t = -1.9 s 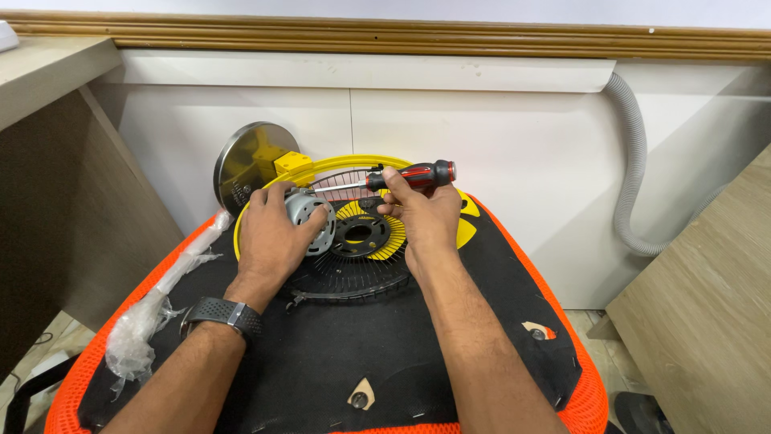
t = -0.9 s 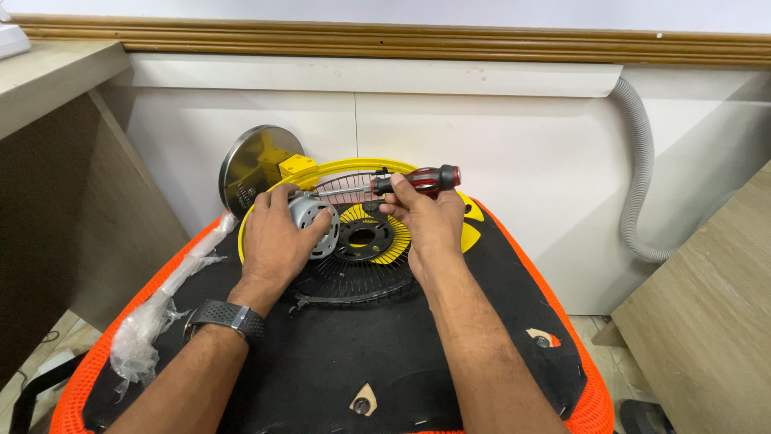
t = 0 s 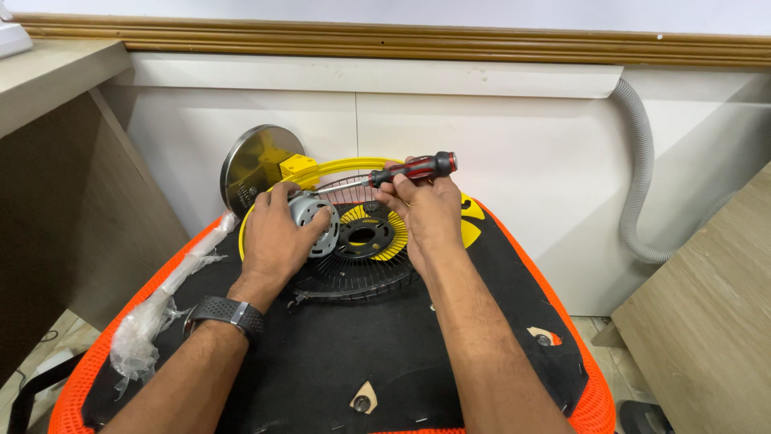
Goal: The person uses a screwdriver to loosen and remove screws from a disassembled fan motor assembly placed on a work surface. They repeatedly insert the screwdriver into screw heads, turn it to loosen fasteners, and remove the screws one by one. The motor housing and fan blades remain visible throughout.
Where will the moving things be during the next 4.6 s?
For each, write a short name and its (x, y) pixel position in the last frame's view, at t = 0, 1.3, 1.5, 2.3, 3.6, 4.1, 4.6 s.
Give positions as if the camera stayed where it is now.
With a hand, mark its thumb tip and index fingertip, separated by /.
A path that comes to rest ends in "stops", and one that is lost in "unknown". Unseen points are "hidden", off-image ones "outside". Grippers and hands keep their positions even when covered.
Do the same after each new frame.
right hand: (400, 173)/(403, 165) (398, 173)/(402, 169) (389, 173)/(400, 175) (401, 171)/(402, 173) (395, 173)/(404, 177) (387, 179)/(391, 184) (394, 176)/(398, 181)

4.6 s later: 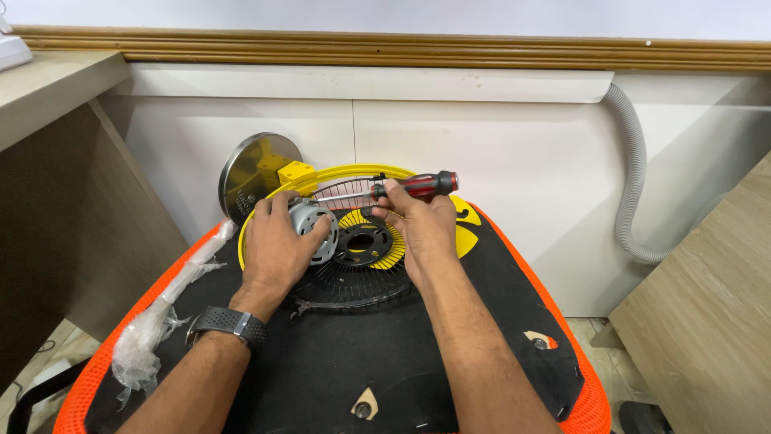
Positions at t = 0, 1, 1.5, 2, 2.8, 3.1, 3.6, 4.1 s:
right hand: (392, 183)/(396, 189) (392, 184)/(402, 185) (387, 185)/(393, 191) (393, 185)/(396, 180) (389, 182)/(394, 182) (396, 170)/(393, 187) (388, 184)/(409, 182) (394, 183)/(405, 173)

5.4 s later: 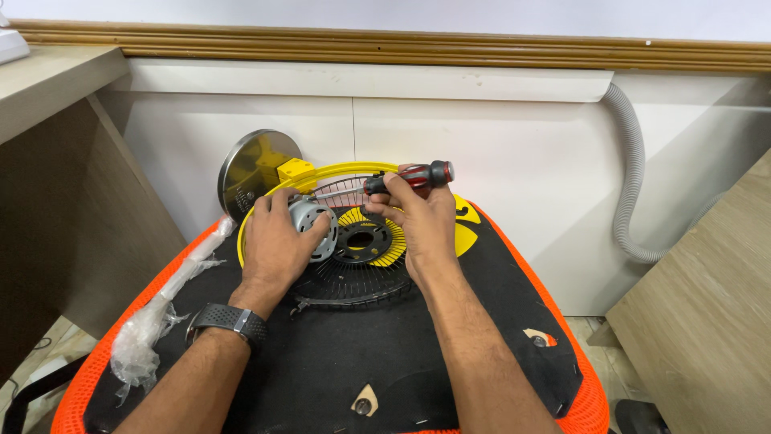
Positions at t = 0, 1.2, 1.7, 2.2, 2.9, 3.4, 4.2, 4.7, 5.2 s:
red and black screwdriver: (396, 182) (387, 185) (380, 180) (379, 182) stops
right hand: (391, 177)/(397, 173) (393, 191)/(413, 159) (388, 161)/(414, 184) (389, 167)/(415, 188) (391, 163)/(411, 172) (382, 177)/(412, 169) (389, 172)/(414, 185) (386, 178)/(413, 190) (384, 181)/(412, 181)

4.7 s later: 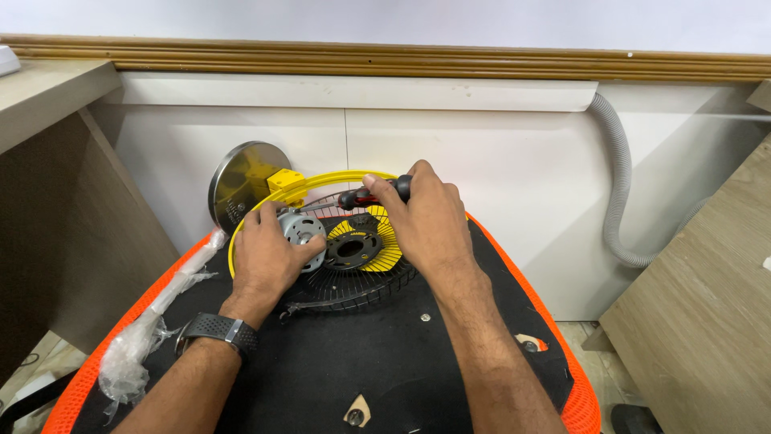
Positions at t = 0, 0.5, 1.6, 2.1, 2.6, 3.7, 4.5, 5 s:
red and black screwdriver: (365, 195) (369, 196) (394, 207) (398, 209) (403, 205) (388, 170) (378, 174) (373, 177)
round silver fan motor: (301, 239) (301, 237) (302, 238) (310, 235) (308, 236) (305, 240) (279, 254) (279, 254)
left hand: (320, 240)/(276, 209) (320, 238)/(277, 208) (325, 246)/(279, 206) (331, 241)/(281, 195) (333, 241)/(293, 202) (326, 236)/(323, 217) (357, 246)/(356, 239) (373, 256)/(362, 248)
right hand: (377, 189)/(405, 200) (375, 191)/(403, 191) (418, 189)/(423, 208) (423, 195)/(426, 211) (416, 189)/(426, 191) (374, 165)/(395, 160) (353, 186)/(382, 167) (360, 197)/(373, 185)

